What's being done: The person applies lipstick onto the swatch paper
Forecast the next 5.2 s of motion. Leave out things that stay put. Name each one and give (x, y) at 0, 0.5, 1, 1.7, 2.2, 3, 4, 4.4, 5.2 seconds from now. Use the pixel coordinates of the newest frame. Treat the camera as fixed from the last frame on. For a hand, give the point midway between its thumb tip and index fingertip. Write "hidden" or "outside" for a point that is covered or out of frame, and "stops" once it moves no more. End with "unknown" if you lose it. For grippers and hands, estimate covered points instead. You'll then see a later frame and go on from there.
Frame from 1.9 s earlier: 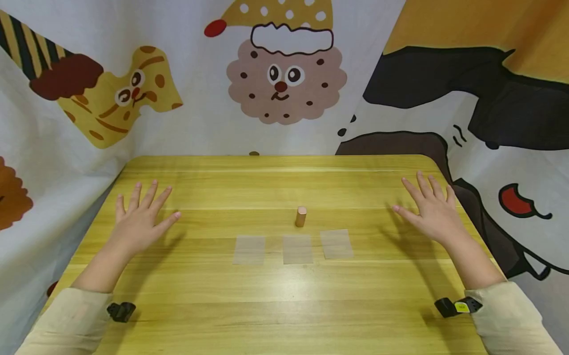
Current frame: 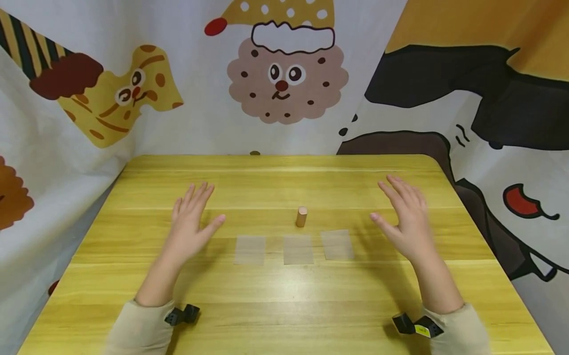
rose-gold lipstick tube with red tip: (300, 224) (300, 224) (300, 224) (300, 224) (301, 224) (304, 221) (313, 226) (315, 225) (314, 222)
rose-gold lipstick cap: (302, 214) (302, 214) (302, 214) (302, 214) (302, 215) (300, 213) (300, 220) (299, 221) (287, 215)
left hand: (219, 201) (240, 200) (252, 196) (275, 201) (287, 207) (291, 209) (300, 220) (299, 223) (279, 216)
right hand: (377, 198) (353, 205) (327, 214) (305, 221) (301, 224) (303, 222) (309, 227) (311, 227) (317, 224)

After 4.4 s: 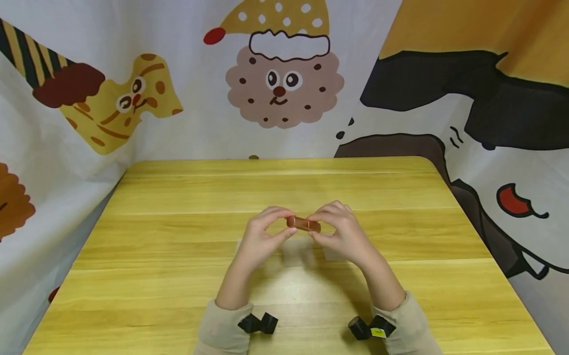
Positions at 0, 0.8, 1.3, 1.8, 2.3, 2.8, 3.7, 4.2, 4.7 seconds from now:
rose-gold lipstick tube with red tip: (314, 227) (313, 223) (330, 209) (330, 208) (330, 209) stops
rose-gold lipstick cap: (298, 223) (286, 217) (241, 204) (229, 203) (226, 206) (224, 211) (226, 221) stops
left hand: (298, 225) (278, 218) (235, 206) (224, 204) (226, 206) (225, 209) (228, 218) (229, 221) (230, 223)
right hand: (310, 229) (316, 225) (334, 214) (334, 215) (335, 214) (334, 215) stops

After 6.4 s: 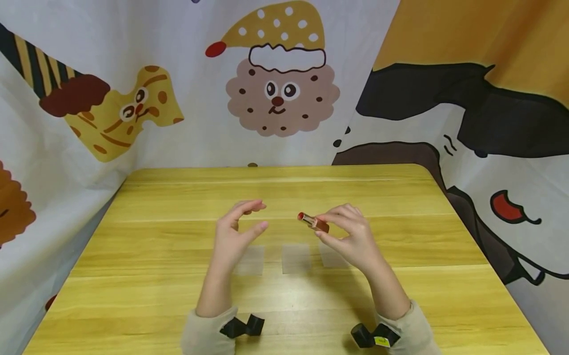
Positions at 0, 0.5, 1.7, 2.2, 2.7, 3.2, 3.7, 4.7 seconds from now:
rose-gold lipstick tube with red tip: (314, 222) (310, 226) (302, 232) (301, 231) stops
left hand: (266, 213) (288, 221) (297, 228) stops
right hand: (318, 228) (313, 230) (304, 237) stops

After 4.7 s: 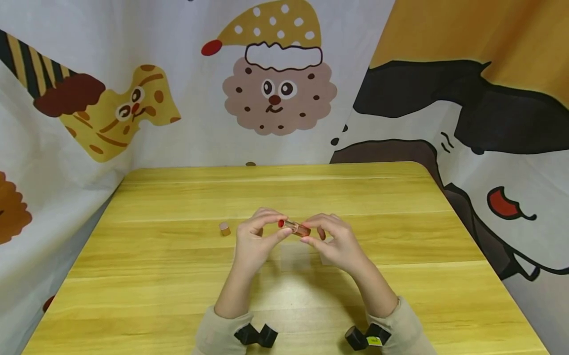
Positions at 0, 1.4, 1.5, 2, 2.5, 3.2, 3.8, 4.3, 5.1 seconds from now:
left hand: (291, 225) (288, 224) (289, 224) (289, 225) (289, 224) (289, 224) (290, 225) (290, 224) (272, 232)

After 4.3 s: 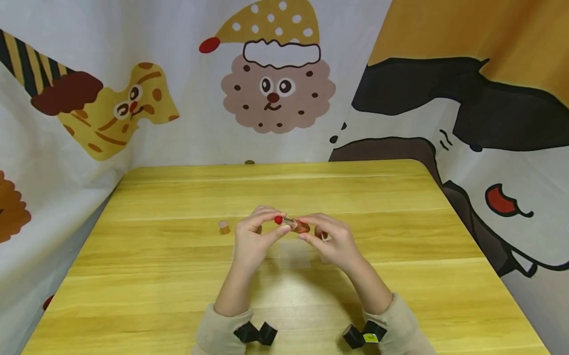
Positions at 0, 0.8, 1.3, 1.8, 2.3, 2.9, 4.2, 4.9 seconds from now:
rose-gold lipstick tube with red tip: (293, 224) (292, 224) (292, 224) (288, 227) (286, 229) (279, 231) (264, 241) (259, 249)
left hand: (289, 222) (271, 230) (252, 246) (246, 251) (244, 254) (243, 257) unknown
right hand: (301, 230) (302, 229) (301, 230) (298, 233) (296, 234) (288, 236) (269, 244) (264, 251)

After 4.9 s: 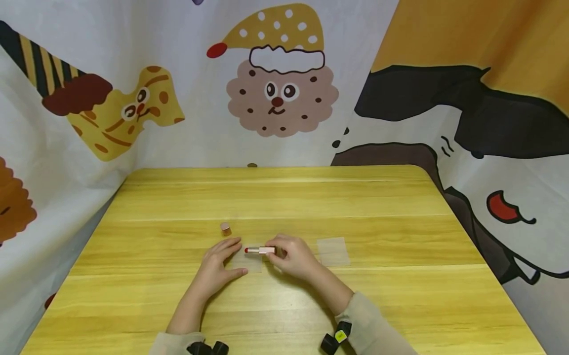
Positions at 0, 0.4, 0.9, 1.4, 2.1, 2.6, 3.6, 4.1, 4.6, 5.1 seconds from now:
rose-gold lipstick tube with red tip: (261, 250) (260, 251) (261, 253) (261, 255) (263, 255) (267, 257) (271, 249) (273, 245) (283, 241) (297, 240)
right hand: (266, 253) (264, 254) (263, 256) (262, 257) (264, 259) (268, 261) (275, 253) (278, 249) (290, 246) (303, 244)

